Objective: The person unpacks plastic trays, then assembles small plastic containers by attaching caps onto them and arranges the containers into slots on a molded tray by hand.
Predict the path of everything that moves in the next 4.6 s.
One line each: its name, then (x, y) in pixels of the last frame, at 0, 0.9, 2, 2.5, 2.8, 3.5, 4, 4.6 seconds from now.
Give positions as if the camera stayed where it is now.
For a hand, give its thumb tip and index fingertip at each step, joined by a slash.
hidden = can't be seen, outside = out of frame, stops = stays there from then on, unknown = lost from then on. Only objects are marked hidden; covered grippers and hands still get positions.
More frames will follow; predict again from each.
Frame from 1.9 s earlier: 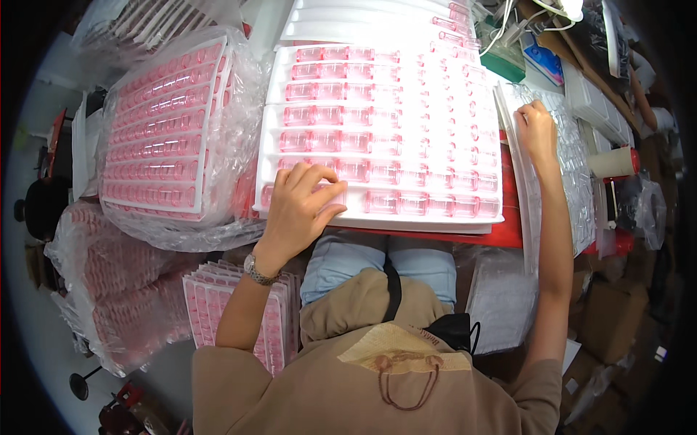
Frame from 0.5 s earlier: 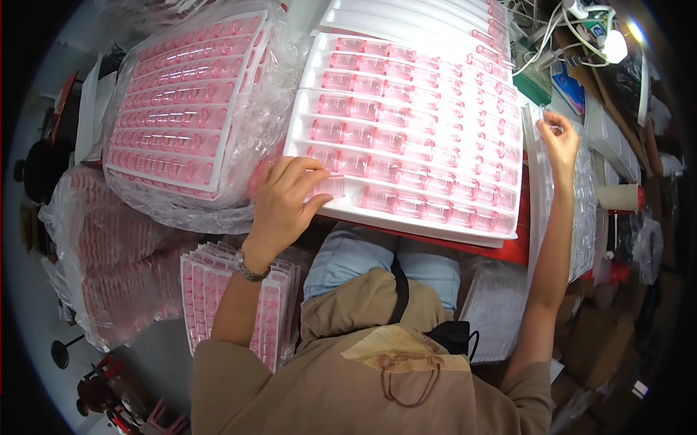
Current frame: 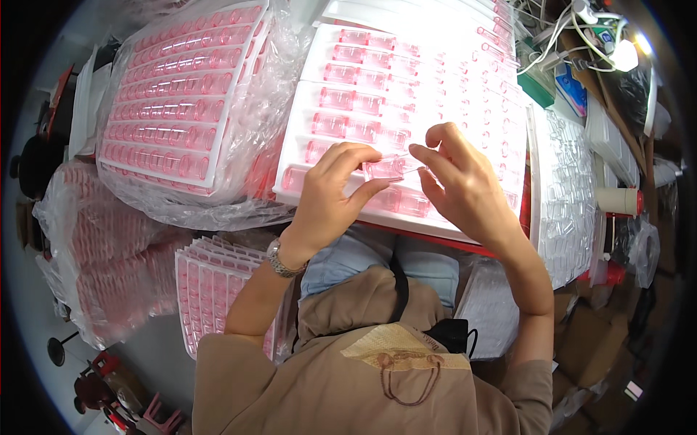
white tray of pink containers: (180, 96) (180, 96) (175, 109) (168, 110) (185, 100) (174, 103) (300, 104) (413, 128)
small pink container: (383, 169) (331, 207) hidden hidden hidden hidden hidden hidden
clear plastic cap: (414, 163) (357, 214) hidden hidden hidden hidden hidden hidden
left hand: (387, 183)/(380, 155) (333, 218)/(332, 188) (110, 151)/(113, 151) (104, 144)/(106, 151) (121, 166)/(119, 165) (110, 142)/(111, 139) (159, 149)/(151, 128) (329, 201)/(330, 181)
right hand: (427, 173)/(414, 152) (366, 211)/(371, 190) (263, 45)/(293, 25) (235, 13)/(249, 8) (251, 33)/(288, 20) (231, 17)/(247, 14) outside (522, 91)/(515, 84)

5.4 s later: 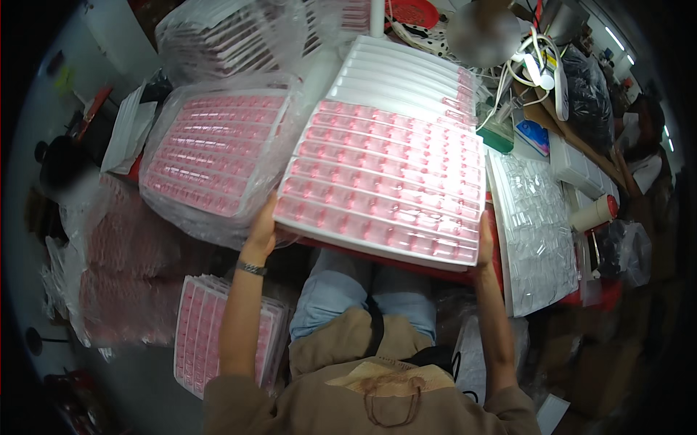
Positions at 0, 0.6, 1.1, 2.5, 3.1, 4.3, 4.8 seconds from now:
small pink container: hidden (468, 139) (468, 139) (466, 140) (480, 159) (481, 178) hidden
left hand: (273, 191)/(290, 189) (260, 200)/(272, 196) (258, 198)/(270, 194) (462, 151)/(462, 141) (475, 179)/(482, 161) (471, 183)/(480, 176) (482, 207)/(482, 205)
right hand: (484, 211)/(458, 200) (477, 219)/(461, 202) (474, 219)/(457, 205) (512, 163)/(512, 157) (494, 155)/(492, 157) (517, 159)/(510, 151) (528, 166)/(522, 162)

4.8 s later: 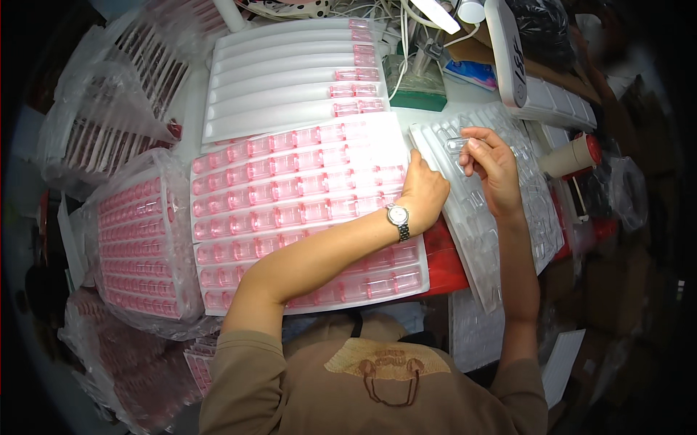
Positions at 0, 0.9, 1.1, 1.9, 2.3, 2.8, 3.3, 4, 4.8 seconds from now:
small pink container: hidden (347, 90) (346, 88) (338, 102) (343, 132) hidden hidden hidden hidden
left hand: (427, 195)/(427, 192) (300, 120)/(292, 109) (306, 100)/(288, 96) (315, 139)/(315, 117) (321, 112)/(311, 111) (309, 86)/(303, 71) (320, 99)/(313, 86) (400, 223)/(403, 199) (403, 216)/(408, 207)
right hand: (474, 141)/(465, 134) (344, 88)/(348, 92) (330, 72)/(334, 76) (340, 86)/(334, 93) (334, 119)/(334, 120) (395, 89)/(386, 83) (454, 133)/(455, 125) (386, 204)/(399, 167) (428, 190)/(425, 181)

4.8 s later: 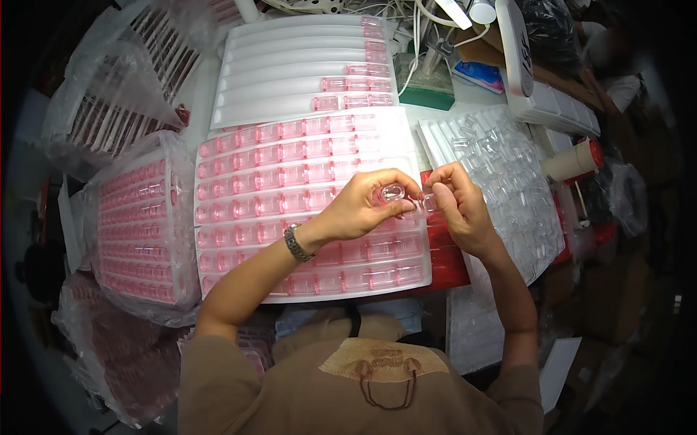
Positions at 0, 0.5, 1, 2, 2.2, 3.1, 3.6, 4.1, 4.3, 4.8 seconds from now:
small pink container: (392, 195) (329, 67) (337, 61) (350, 51) (356, 56) stops
small pink container: hidden hidden hidden hidden (404, 221) (406, 230) (364, 208) (295, 104) (322, 101) (317, 90)
left hand: (410, 206)/(416, 198) (338, 72)/(339, 65) (368, 56)/(358, 53) (364, 64)/(341, 55) (409, 113)/(391, 93) (410, 257)/(417, 231) (392, 222)/(391, 196) (301, 110)/(301, 99) (324, 108)/(322, 97) (321, 90)/(306, 77)
right hand: (435, 182)/(433, 173) (476, 122)/(469, 105) (488, 158)/(484, 146) (463, 153)/(458, 142) (479, 143)/(472, 132) (474, 132)/(481, 131) (444, 188)/(451, 184) (483, 109)/(482, 117) (488, 123)/(491, 120) (480, 133)/(486, 128)

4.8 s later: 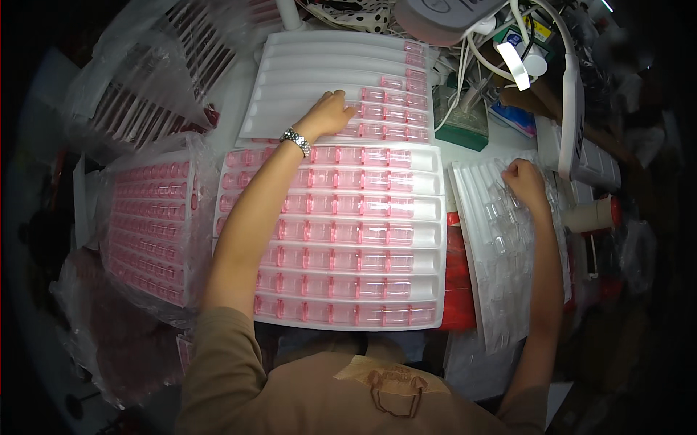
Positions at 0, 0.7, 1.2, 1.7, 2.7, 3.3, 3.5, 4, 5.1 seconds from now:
small pink container: (423, 313) (421, 313) (320, 134) (318, 127) stops
small pink container: hidden (400, 158) (400, 158) (401, 156) (408, 155) (404, 177) (415, 172) (419, 159) (419, 159)
left hand: (352, 111)/(338, 95) (422, 317)/(428, 302) (324, 148)/(325, 137) (392, 154)/(394, 143) (406, 162)/(410, 147) (404, 189)/(403, 171) (408, 178)/(410, 162) (399, 216)/(397, 198) (398, 208)/(396, 179)
right hand: (505, 172)/(511, 167) (485, 246)/(496, 226) (501, 180)/(507, 156) (494, 171)/(494, 163) (510, 188)/(504, 179) (439, 196)/(435, 185) (494, 170)/(493, 157) (483, 170)/(481, 177) (507, 187)/(511, 175)

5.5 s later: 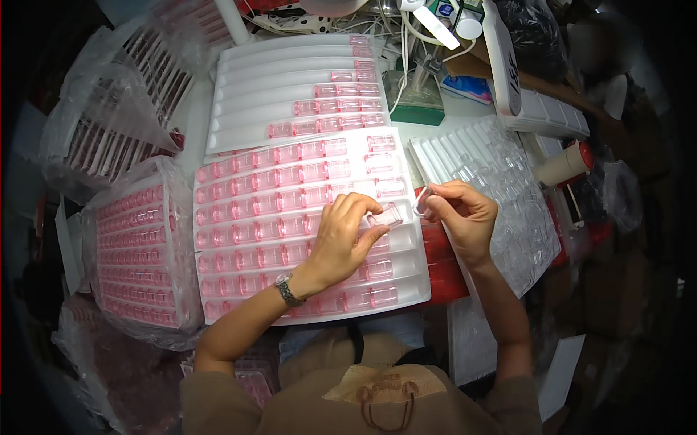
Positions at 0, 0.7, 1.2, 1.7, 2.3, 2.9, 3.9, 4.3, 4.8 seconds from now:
small pink container: (381, 217) (395, 210) hidden hidden hidden hidden hidden hidden hidden
small pink container: hidden (376, 243) (388, 211) (385, 219) (397, 238) (397, 238) hidden hidden hidden
small pink container: hidden hidden hidden hidden (351, 243) (369, 219) (362, 246) hidden hidden
clear plastic caps: hidden hidden (431, 203) (430, 186) (439, 184) (414, 207) (405, 205) (402, 204) (404, 197)
left hand: (383, 229)/(378, 210) (377, 252)/(376, 227) (382, 224)/(383, 202) (377, 233)/(376, 212) (353, 254)/(356, 234) (365, 228)/(368, 207) (361, 255)/(374, 241) (347, 240)/(349, 218) (348, 242)/(347, 221)
right hand: (428, 199)/(427, 185) (459, 180)/(461, 167) (426, 195)/(426, 195) (410, 174)/(415, 174) (448, 152)/(429, 161) (418, 168)/(382, 185) (376, 230)/(372, 215) (406, 181)/(389, 184) (348, 224)/(354, 201)

